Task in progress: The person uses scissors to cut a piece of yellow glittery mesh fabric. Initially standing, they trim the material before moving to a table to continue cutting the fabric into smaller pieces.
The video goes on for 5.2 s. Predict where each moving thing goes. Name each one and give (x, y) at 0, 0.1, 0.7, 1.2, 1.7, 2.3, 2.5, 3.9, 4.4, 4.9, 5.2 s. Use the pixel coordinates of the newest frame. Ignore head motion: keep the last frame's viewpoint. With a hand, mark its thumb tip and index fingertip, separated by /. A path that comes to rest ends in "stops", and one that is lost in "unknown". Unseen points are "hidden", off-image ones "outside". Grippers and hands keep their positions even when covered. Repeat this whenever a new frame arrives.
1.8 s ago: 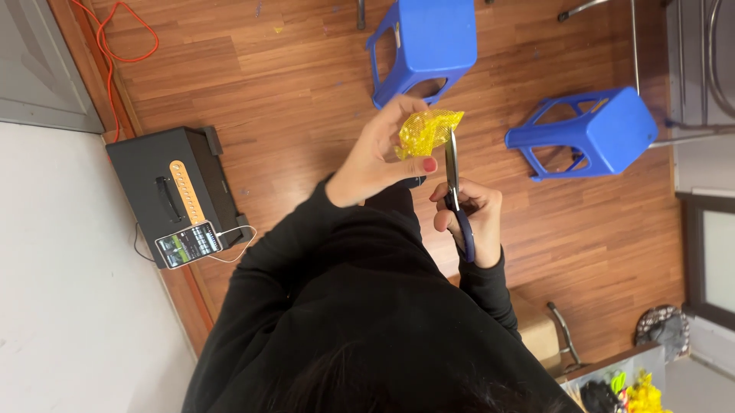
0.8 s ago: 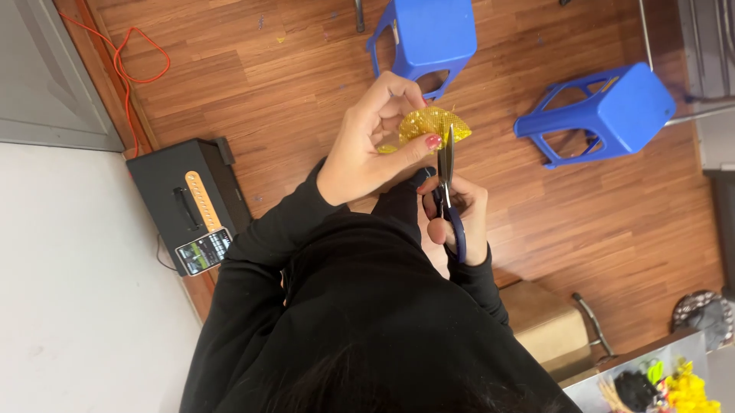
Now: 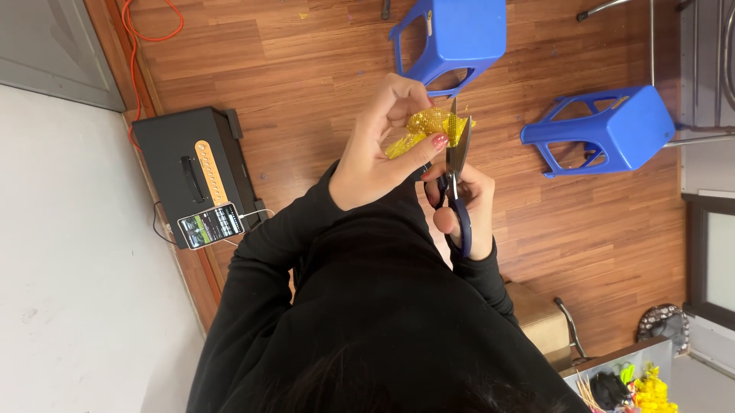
scissors with dark blue handles: (452, 181) (451, 182) (458, 183) (498, 188) (516, 178) (518, 177) (511, 181) (501, 189) (493, 201) (486, 201) (481, 197)
yellow glittery mesh piece: (434, 127) (432, 127) (444, 132) (491, 139) (520, 123) (521, 119) (508, 125) (497, 127) (494, 139) (481, 145) (464, 144)
left hand: (447, 137)/(425, 117) (442, 137)/(423, 118) (454, 144)/(429, 118) (499, 153)/(481, 122) (527, 137)/(522, 92) (530, 135)/(530, 86) (517, 143)/(523, 86) (498, 148)/(518, 64) (500, 166)/(529, 69) (479, 166)/(521, 62) (488, 124)/(505, 62)
right hand: (447, 223)/(425, 182) (443, 224)/(424, 182) (452, 215)/(432, 177) (500, 218)/(467, 191) (517, 208)/(480, 179) (522, 207)/(485, 179) (515, 213)/(479, 183) (494, 216)/(479, 200) (479, 232)/(479, 211) (460, 226)/(473, 213) (462, 225)/(469, 212)

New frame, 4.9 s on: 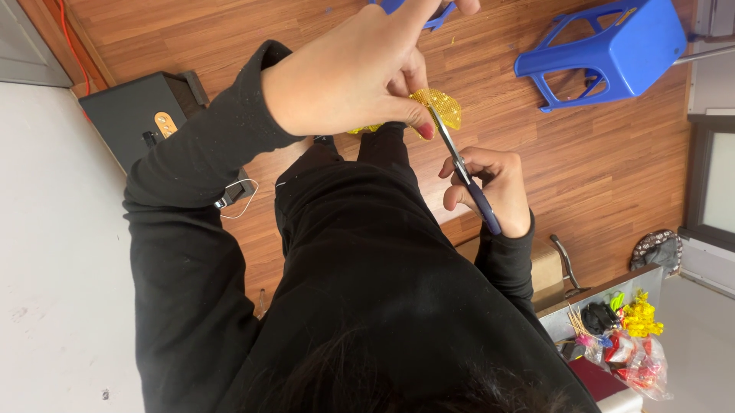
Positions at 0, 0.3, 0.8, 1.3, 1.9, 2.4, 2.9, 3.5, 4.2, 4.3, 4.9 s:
scissors with dark blue handles: (459, 165) (453, 161) (452, 158) (462, 156) (458, 149) (462, 150) (462, 152) (455, 150) (448, 155) stops
yellow glittery mesh piece: (436, 111) (415, 113) (409, 113) (430, 96) (434, 110) (449, 104) (446, 105) (438, 102) (427, 108) (428, 109) (421, 111)
left hand: (437, 136)/outside (441, 85)/outside (435, 87)/outside (426, 105)/(442, 67) (447, 113)/(431, 114) (455, 114)/(446, 116) (454, 116)/(441, 119) (447, 115)/(434, 118) (432, 115)/(421, 119) (435, 115)/(424, 117) (431, 102)/(426, 108)
right hand: (432, 196)/(446, 180) (435, 193)/(441, 179) (429, 190)/(439, 175) (450, 201)/(448, 170) (451, 197)/(440, 167) (457, 200)/(440, 165) (451, 199)/(438, 164) (445, 190)/(435, 166) (435, 195)/(432, 173) stops

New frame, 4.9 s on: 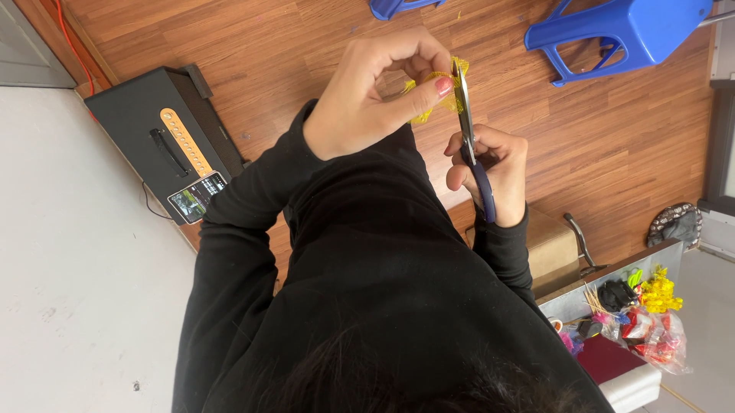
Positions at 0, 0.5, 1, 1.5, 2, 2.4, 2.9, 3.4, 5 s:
scissors with dark blue handles: (469, 140) (468, 110) outside outside outside outside outside outside outside
yellow glittery mesh piece: (442, 92) (430, 23) outside hidden hidden hidden hidden hidden outside
left hand: (453, 81)/(447, 89) (450, 25)/(441, 33) outside unknown
right hand: (452, 180)/(452, 158) (451, 146)/(450, 128) outside outside outside outside outside outside outside

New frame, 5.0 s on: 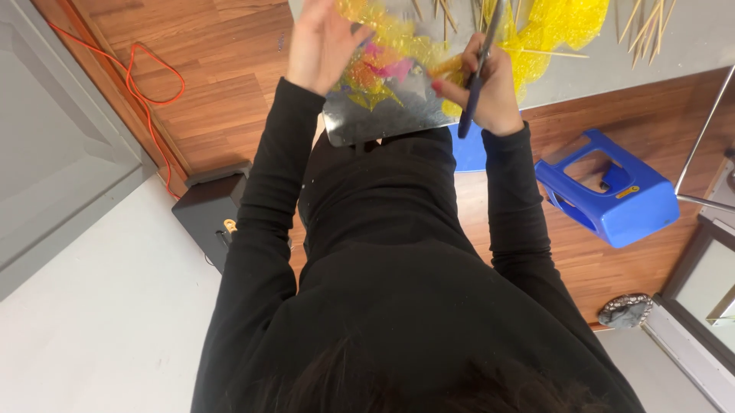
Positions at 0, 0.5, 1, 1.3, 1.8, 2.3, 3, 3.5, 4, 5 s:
scissors with dark blue handles: (479, 71) (453, 31) (479, 68) (490, 120) (489, 120) (503, 123) (537, 99) (575, 121) (574, 92) (536, 19)
yellow glittery mesh piece: (393, 32) (387, 10) stops
yellow glittery mesh piece: (526, 67) (526, 67) (526, 67) (526, 67) (526, 67) (513, 79) (463, 113) (439, 128) (401, 108) (452, 83)
left hand: outside (333, 4)/outside (401, 31)/(406, 24) (455, 104)/(446, 88) (466, 99)/(451, 100) (503, 75)/(486, 70) (446, 118)/(466, 89) (395, 113)/(397, 115) (353, 92)/(356, 81) (392, 97)/(385, 95)
right hand: (433, 81)/(470, 74) (427, 33)/(452, 27) (452, 65)/(469, 72) (466, 112)/(476, 124) (463, 110)/(475, 118) (483, 108)/(489, 123) (512, 98)/(512, 89) (510, 107)/(543, 122) (499, 77)/(541, 99) (485, 37)/(518, 33)

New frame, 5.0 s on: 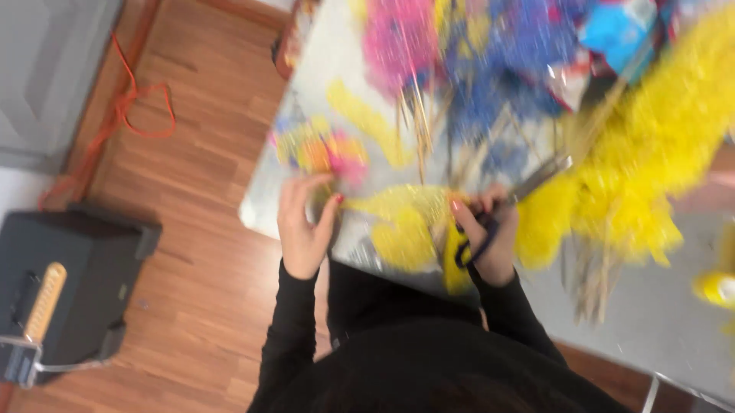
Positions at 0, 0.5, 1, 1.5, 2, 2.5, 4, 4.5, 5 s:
scissors with dark blue handles: (505, 204) (544, 272) (637, 331) (630, 335) (597, 333) (510, 280) (521, 267) (524, 281) (530, 289)
yellow glittery mesh piece: (408, 204) (461, 277) (532, 295) (539, 328) (501, 301) (486, 223) (498, 221) stops
left hand: (339, 193)/(334, 184) (467, 331)/(470, 269) (545, 288)/(553, 261) (562, 337)/(568, 317) (523, 308)/(529, 286) (506, 244)/(501, 233) (530, 242)/(526, 238) (523, 249)/(519, 232) (526, 253)/(523, 230)
right hand: (454, 197)/(485, 209) (479, 264)/(511, 278) (605, 360)/(597, 314) (578, 341)/(593, 326) (571, 387)/(562, 306) (479, 331)/(491, 266) (496, 297)/(490, 274) (512, 309)/(499, 287) (519, 316)/(506, 297)

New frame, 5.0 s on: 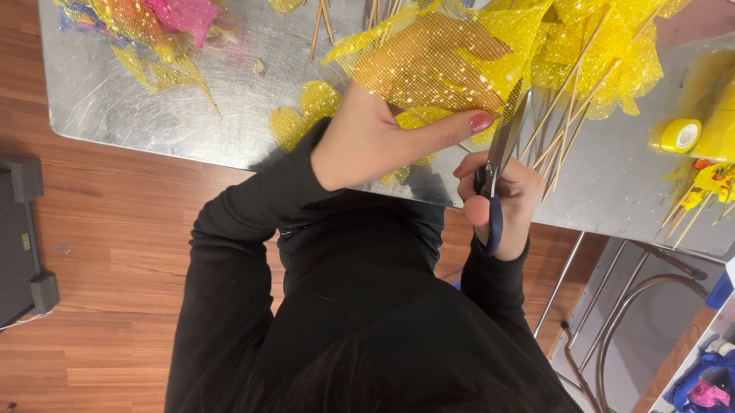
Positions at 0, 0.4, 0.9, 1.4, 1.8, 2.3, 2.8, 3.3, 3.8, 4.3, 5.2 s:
scissors with dark blue handles: (491, 170) (498, 177) (490, 181) (487, 187) (484, 191) (489, 193) (499, 193) (495, 194) (493, 191) (491, 187) (479, 171)
yellow glittery mesh piece: (436, 60) (440, 55) (439, 58) (442, 71) (442, 79) (442, 91) (456, 94) (455, 100) (448, 104) (452, 106) (441, 87)
left hand: (490, 117)/(485, 79) (487, 112)/(497, 78) (475, 113)/(493, 82) (459, 125)/(456, 108) (447, 155)/(448, 126) (433, 169)/(436, 114) (443, 176)/(383, 135) (432, 183)/(391, 128) (444, 181)/(361, 124) (465, 119)/(382, 109) (453, 134)/(446, 83)
right hand: (477, 209)/(461, 184) (487, 217)/(468, 192) (482, 221)/(465, 198) (482, 229)/(469, 207) (479, 232)/(469, 212) (493, 253)/(477, 213) (490, 238)/(487, 215) (498, 212)/(483, 216) (480, 221)/(501, 211) (480, 209)/(484, 212) (484, 239)/(457, 190)

